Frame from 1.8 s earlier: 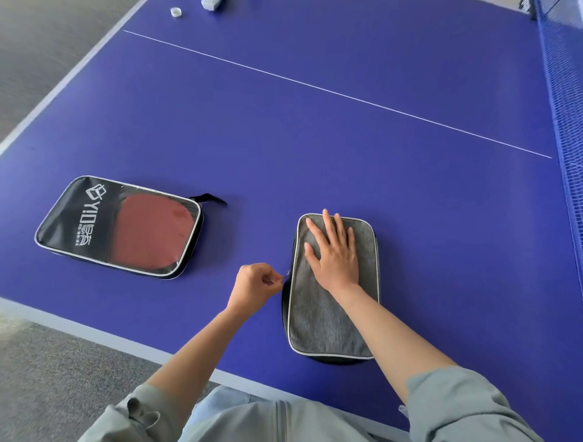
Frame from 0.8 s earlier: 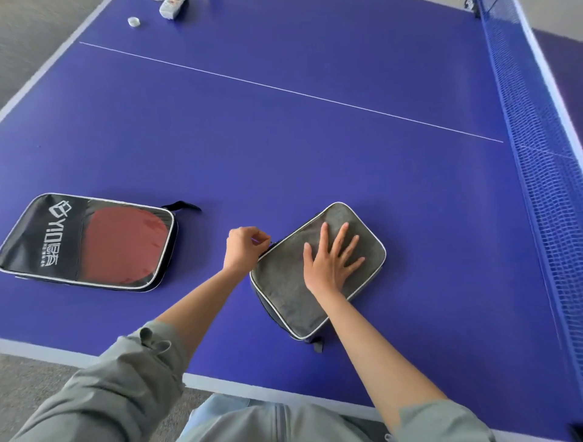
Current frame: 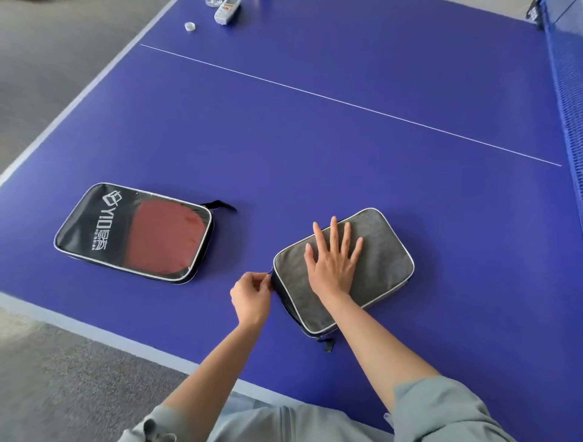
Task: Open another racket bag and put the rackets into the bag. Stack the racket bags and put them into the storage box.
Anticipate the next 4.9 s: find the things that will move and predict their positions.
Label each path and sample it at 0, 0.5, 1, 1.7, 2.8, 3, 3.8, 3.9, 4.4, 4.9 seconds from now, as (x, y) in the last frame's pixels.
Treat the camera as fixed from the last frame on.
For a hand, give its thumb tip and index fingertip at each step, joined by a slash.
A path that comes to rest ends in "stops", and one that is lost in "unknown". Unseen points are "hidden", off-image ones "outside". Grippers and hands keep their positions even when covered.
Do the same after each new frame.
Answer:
gray fabric racket bag with white piping: (343, 271) (359, 276) (358, 275) (359, 277) (357, 276) (356, 275) (250, 232) (213, 224) (117, 217) (119, 218)
left hand: (266, 278)/(270, 281) (290, 232)/(295, 234) (277, 256)/(280, 260) (280, 312)/(285, 317) (322, 281)/(315, 280) (323, 282)/(319, 281) (208, 243)/(207, 241) (169, 234)/(169, 234) (71, 222)/(81, 222) (71, 220)/(69, 241)
right hand: (310, 245)/(319, 226) (320, 257)/(331, 232) (319, 259)/(323, 233) (319, 260)/(324, 235) (387, 299)/(405, 301) (384, 303)/(387, 303) (277, 262)/(282, 255) (239, 255)/(244, 247) (133, 250)/(137, 243) (130, 257)/(141, 275)

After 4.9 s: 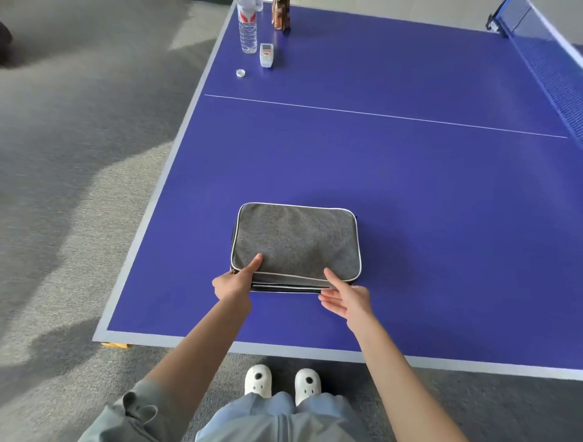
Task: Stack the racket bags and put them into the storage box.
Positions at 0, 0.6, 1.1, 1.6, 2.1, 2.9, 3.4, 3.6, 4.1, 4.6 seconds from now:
gray fabric racket bag with white piping: (296, 242) (296, 242) (304, 235) (492, 288) outside outside outside outside outside outside
black racket bag with clear window showing a red racket: (290, 288) (295, 288) (299, 280) (439, 332) outside outside outside outside outside outside
left hand: (261, 252)/(247, 274) (283, 246)/(275, 266) (291, 242)/(281, 254) (459, 283)/(424, 283) outside outside outside outside outside outside
right hand: (321, 273)/(326, 288) (325, 248)/(322, 274) (330, 249)/(330, 260) (515, 327)/(493, 328) outside outside outside outside outside outside

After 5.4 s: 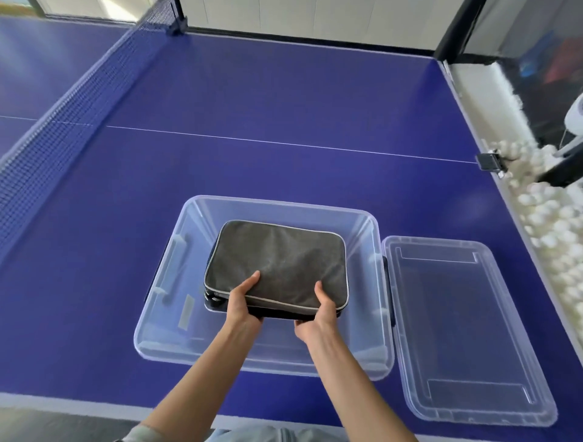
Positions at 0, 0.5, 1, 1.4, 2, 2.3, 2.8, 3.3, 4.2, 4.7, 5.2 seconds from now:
clear plastic storage box lid: (465, 324) (465, 324) (465, 324) (465, 324) (465, 324) (465, 324) (465, 324) (465, 324) (455, 323) (471, 322) (483, 246)
left hand: (269, 276)/(269, 279) (258, 274)/(262, 283) (260, 284)/(204, 299) (252, 322)/(272, 260) (276, 283)/(273, 247) (269, 268)/(266, 248) (295, 247)/(292, 233) (463, 271)/(457, 241) (415, 308)/(395, 290) (419, 302)/(407, 287) (441, 243)/(426, 222)
right hand: (307, 277)/(305, 284) (303, 285)/(302, 297) (311, 283)/(354, 275) (299, 325)/(311, 257) (285, 290)/(306, 250) (281, 265)/(297, 242) (307, 242)/(314, 221) (473, 261)/(476, 234) (497, 316)/(501, 296) (520, 301)/(523, 292) (525, 217)/(519, 203)

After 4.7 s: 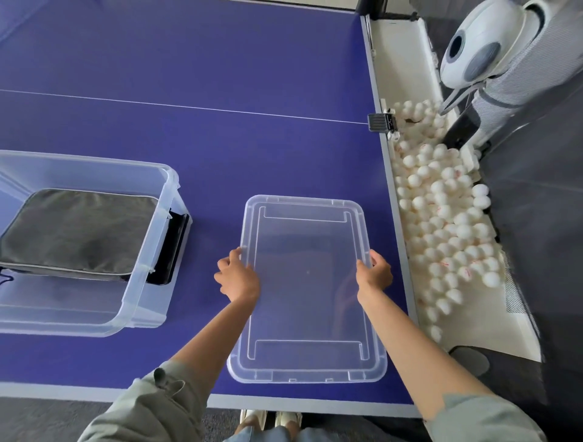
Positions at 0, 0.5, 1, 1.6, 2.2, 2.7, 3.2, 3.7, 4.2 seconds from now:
clear plastic storage box lid: (307, 283) (279, 201) (99, 222) (59, 239) (61, 244) (55, 241) (23, 238) stops
left hand: (244, 264)/(239, 250) (186, 192)/(175, 169) outside outside (2, 267)/outside (19, 262)/outside (19, 222)/(21, 194) outside outside
right hand: (362, 262)/(372, 253) (343, 170)/(345, 156) (156, 150)/(150, 144) (78, 152)/(63, 140) (69, 157)/(51, 146) (30, 216)/(49, 183) (12, 223)/(50, 192) outside/(8, 195) outside

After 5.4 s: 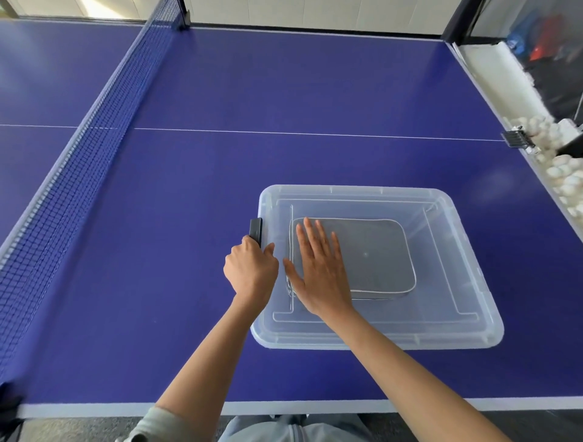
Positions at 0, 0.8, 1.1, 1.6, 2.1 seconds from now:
left hand: (266, 241)/(253, 253) (346, 235)/(338, 211) (421, 247)/(409, 220) stops
right hand: (285, 255)/(302, 223) (362, 242)/(357, 221) (441, 240)/(437, 223) (452, 242)/(458, 247) (458, 246)/(468, 249)

